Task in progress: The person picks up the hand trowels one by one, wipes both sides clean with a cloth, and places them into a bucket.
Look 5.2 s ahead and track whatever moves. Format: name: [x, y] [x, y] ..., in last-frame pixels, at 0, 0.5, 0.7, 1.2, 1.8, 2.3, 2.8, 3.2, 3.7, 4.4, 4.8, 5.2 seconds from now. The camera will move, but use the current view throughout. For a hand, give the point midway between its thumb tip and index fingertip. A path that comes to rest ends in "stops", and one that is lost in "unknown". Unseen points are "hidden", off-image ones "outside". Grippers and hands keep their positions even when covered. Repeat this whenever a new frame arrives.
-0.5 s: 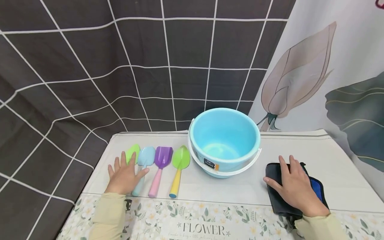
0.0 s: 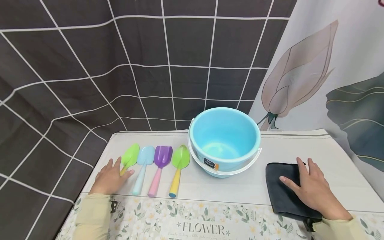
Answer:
green trowel with yellow handle: [124, 169] [124, 169] [124, 169] [124, 169] [124, 169] [125, 168] [124, 168] [124, 167] [123, 166] [120, 164] [126, 167] [134, 169]
left hand: [127, 165] [117, 170] [112, 170] [117, 176] [117, 179] [118, 179] [121, 178] [119, 175] [117, 173] [116, 174] [122, 176] [126, 178]
right hand: [294, 167] [309, 166] [313, 168] [314, 172] [312, 181] [314, 183] [314, 182] [312, 182] [311, 183] [311, 183] [311, 183] [309, 185]

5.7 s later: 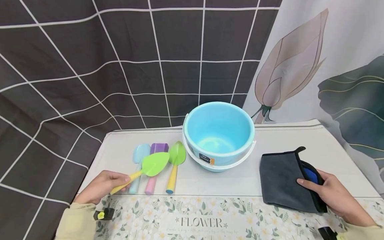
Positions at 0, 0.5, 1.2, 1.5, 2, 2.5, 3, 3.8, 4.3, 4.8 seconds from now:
green trowel with yellow handle: [140, 173] [155, 178] [175, 187] [183, 191] [194, 197] [202, 203] [200, 200] [199, 197] stops
folded gray and blue cloth: [292, 181] [292, 181] [289, 185] [278, 193] [243, 198] [225, 199] [220, 199] [216, 198] [220, 198] [224, 198]
left hand: [131, 181] [146, 188] [166, 194] [174, 196] [185, 203] [192, 210] [191, 209] [192, 205] stops
right hand: [303, 174] [305, 174] [303, 184] [293, 196] [261, 192] [243, 197] [216, 223] [207, 216] [211, 220] [217, 212]

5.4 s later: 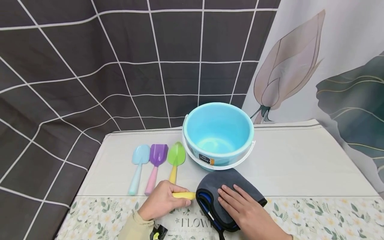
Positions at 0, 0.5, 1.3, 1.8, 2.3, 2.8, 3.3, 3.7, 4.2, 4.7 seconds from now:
folded gray and blue cloth: [229, 198] [234, 197] [238, 193] [231, 194] [219, 198] [217, 200] [215, 201] [216, 201] [216, 200] [218, 199]
left hand: [194, 201] [190, 198] [189, 198] [195, 201] [187, 204] [187, 202] [186, 203] [185, 205] [188, 204] [188, 204]
right hand: [222, 215] [237, 197] [254, 194] [244, 195] [221, 201] [213, 206] [207, 223] [207, 221] [212, 207] [213, 204]

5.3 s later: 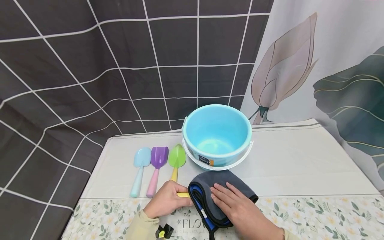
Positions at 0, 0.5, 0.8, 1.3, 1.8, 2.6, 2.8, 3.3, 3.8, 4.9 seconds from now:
folded gray and blue cloth: [221, 198] [224, 198] [226, 198] [229, 199] [234, 199] [240, 194] [242, 192] [243, 191] [240, 191] [221, 196]
left hand: [197, 204] [198, 202] [198, 202] [197, 202] [195, 202] [191, 195] [188, 192] [191, 194] [195, 196] [201, 198]
right hand: [218, 207] [220, 206] [222, 206] [227, 207] [231, 201] [257, 195] [258, 191] [259, 188] [257, 188] [221, 199]

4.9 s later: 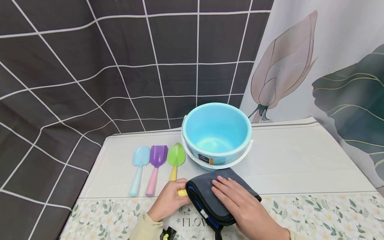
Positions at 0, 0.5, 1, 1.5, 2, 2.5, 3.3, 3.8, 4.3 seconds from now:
green trowel with yellow handle: [205, 191] [204, 191] [204, 190] [204, 190] [203, 190] [202, 189] [201, 188] [199, 187] [198, 186]
folded gray and blue cloth: [221, 195] [220, 197] [222, 196] [225, 196] [228, 195] [231, 193] [235, 192] [239, 191] [248, 190]
left hand: [201, 197] [200, 197] [199, 197] [202, 193] [200, 192] [197, 192] [193, 191] [192, 190] [189, 190]
right hand: [222, 198] [216, 203] [223, 201] [228, 200] [234, 197] [239, 195] [246, 197] [256, 193] [264, 194]

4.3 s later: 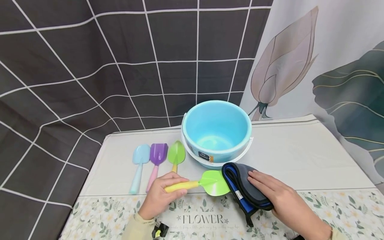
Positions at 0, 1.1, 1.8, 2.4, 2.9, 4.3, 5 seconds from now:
folded gray and blue cloth: [248, 187] [230, 190] [222, 191] [223, 192] [225, 193] [231, 191] [235, 191]
left hand: [190, 187] [199, 188] [201, 191] [200, 191] [201, 190] [194, 187] [188, 186]
right hand: [264, 191] [238, 189] [225, 193] [223, 195] [228, 196] [240, 193] [245, 194]

